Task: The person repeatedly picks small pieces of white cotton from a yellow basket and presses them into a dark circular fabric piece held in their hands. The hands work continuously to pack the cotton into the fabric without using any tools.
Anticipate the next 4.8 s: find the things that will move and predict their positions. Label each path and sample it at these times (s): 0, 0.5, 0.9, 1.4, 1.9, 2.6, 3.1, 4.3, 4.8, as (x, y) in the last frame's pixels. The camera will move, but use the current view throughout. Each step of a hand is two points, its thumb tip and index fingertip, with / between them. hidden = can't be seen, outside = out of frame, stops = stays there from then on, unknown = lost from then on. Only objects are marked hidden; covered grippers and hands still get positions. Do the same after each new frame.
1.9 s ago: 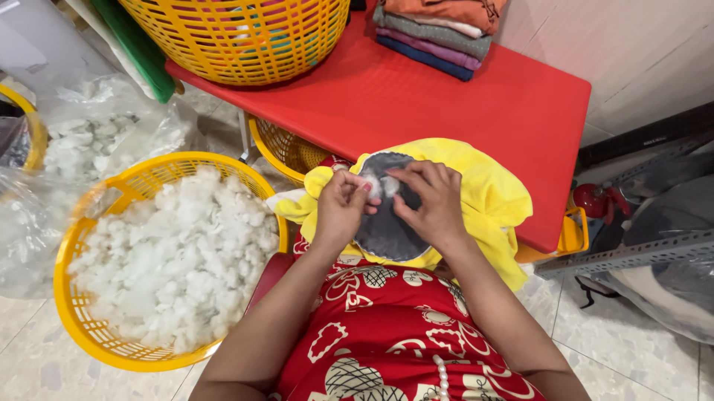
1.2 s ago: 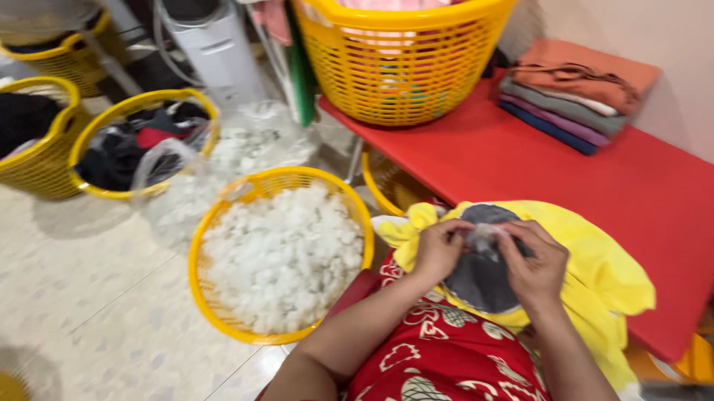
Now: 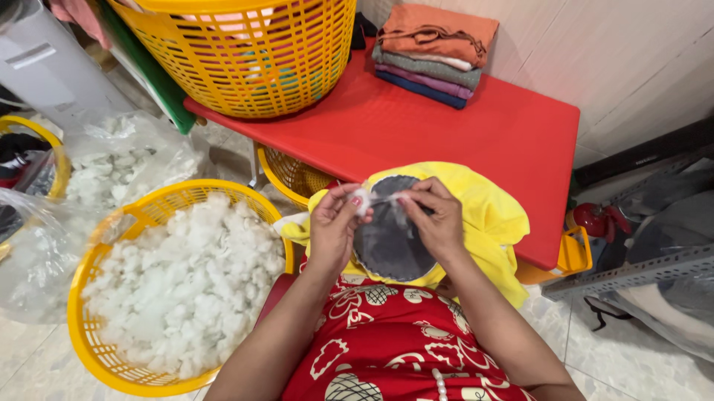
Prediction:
white cotton tuft: (364, 200) (395, 206) (383, 208) (367, 207) (388, 205) (375, 204) (375, 207) hidden hidden
left hand: (355, 200)/(358, 187) (364, 206)/(368, 195) (382, 210)/(385, 196) (368, 210)/(369, 200) (370, 209)/(371, 198) (378, 207)/(377, 196) (378, 208)/(377, 200) (209, 186)/(191, 176) (377, 227)/(364, 201)
right hand: (404, 201)/(400, 192) (420, 196)/(413, 192) (390, 211)/(382, 194) (391, 222)/(385, 196) (416, 200)/(412, 189) (384, 216)/(392, 193) (393, 220)/(400, 196) (405, 213)/(402, 201) (401, 218)/(398, 204)

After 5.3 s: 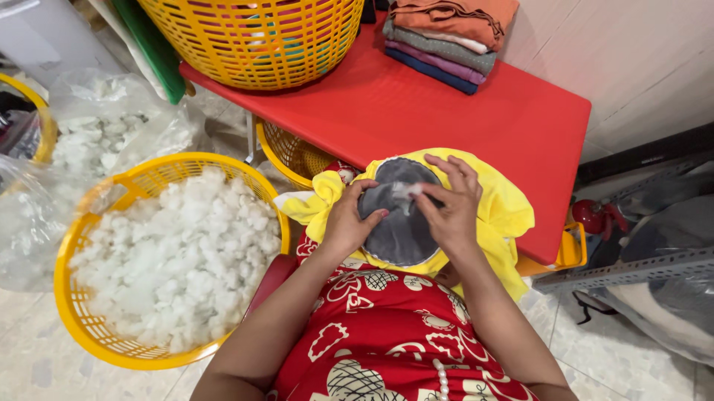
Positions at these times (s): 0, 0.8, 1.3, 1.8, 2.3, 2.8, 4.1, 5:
white cotton tuft: (408, 190) (366, 191) (364, 197) (361, 197) (377, 193) (374, 200) (390, 200) (360, 182)
left hand: (385, 213)/(373, 185) (370, 196)/(374, 177) (364, 197)/(373, 184) (362, 196)/(369, 179) (386, 197)/(389, 184) (365, 183)/(381, 180) (359, 195)/(358, 188) (365, 183)/(369, 179)
right hand: (416, 195)/(414, 187) (402, 199)/(404, 186) (403, 208)/(402, 200) (417, 215)/(416, 187) (408, 207)/(409, 198) (414, 196)/(413, 186) (423, 204)/(423, 198) (402, 199)/(404, 171)

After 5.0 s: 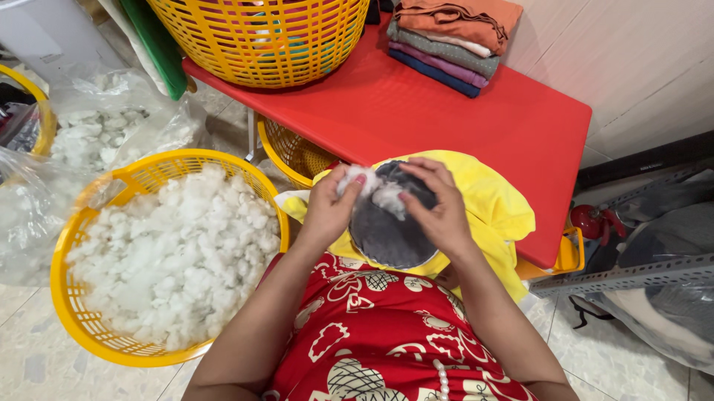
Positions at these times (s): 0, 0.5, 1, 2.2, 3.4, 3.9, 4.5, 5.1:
white cotton tuft: (359, 180) (383, 196) (337, 159) hidden hidden hidden hidden hidden
white cotton tuft: hidden hidden hidden hidden (424, 174) (396, 186) (393, 196) (326, 172)
left hand: (364, 181)/(368, 177) (390, 206)/(388, 184) (350, 163)/(357, 155) (272, 230)/(270, 227) (388, 219)/(373, 188) (400, 194)/(395, 179) (378, 196)/(378, 192) (328, 178)/(328, 172)
right hand: (402, 198)/(403, 170) (393, 210)/(402, 169) (397, 204)/(394, 176) (400, 206)/(402, 178) (438, 173)/(435, 166) (408, 192)/(405, 181) (409, 200)/(404, 190) (386, 206)/(389, 174)

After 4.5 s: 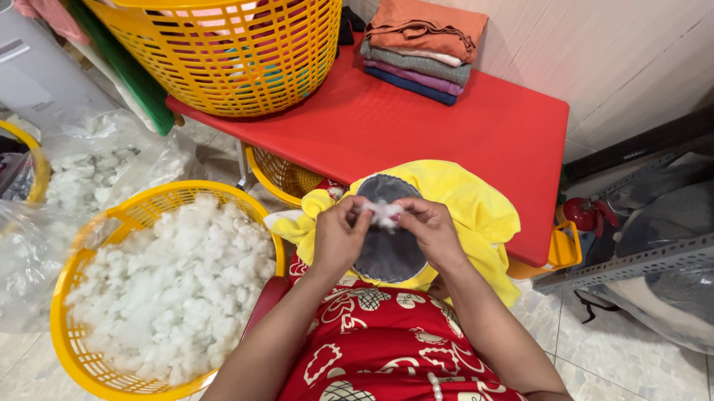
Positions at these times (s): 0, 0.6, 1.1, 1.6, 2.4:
white cotton tuft: (382, 213) (315, 194) hidden hidden hidden
left hand: (367, 214)/(366, 210) (317, 200)/(316, 193) (213, 206)/(178, 197) (373, 233)/(359, 210) (367, 233)/(366, 211)
right hand: (397, 215)/(391, 206) (374, 225)/(374, 193) (404, 213)/(401, 195) (389, 236)/(379, 208) (385, 240)/(383, 222)

